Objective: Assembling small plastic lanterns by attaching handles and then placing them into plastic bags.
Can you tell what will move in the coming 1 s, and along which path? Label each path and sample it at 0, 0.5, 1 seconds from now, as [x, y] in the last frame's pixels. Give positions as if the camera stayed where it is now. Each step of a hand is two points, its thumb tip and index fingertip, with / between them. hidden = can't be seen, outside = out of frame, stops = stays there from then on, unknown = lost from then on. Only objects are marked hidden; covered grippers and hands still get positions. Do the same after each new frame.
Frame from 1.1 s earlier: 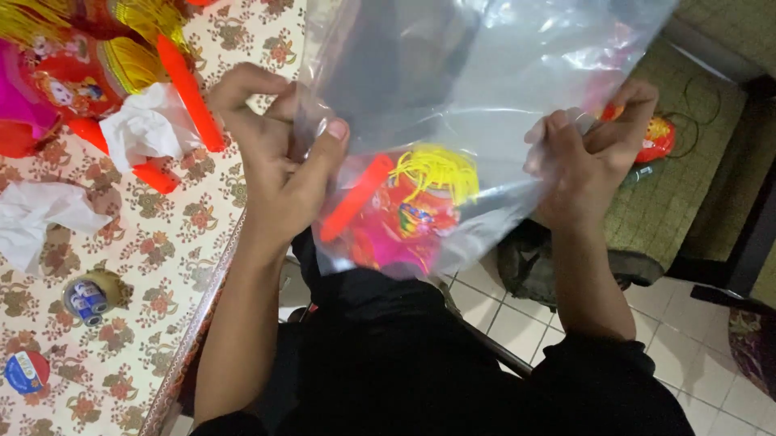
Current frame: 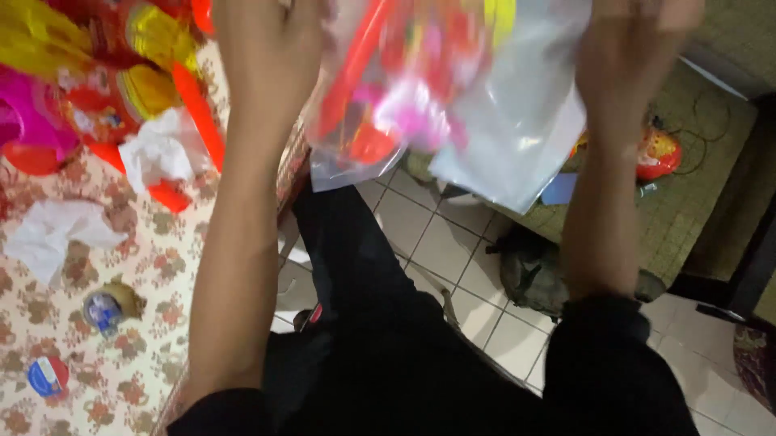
clear plastic bag with red and pink lantern inside: [412, 67] outside outside
left hand: outside/[312, 28] outside outside

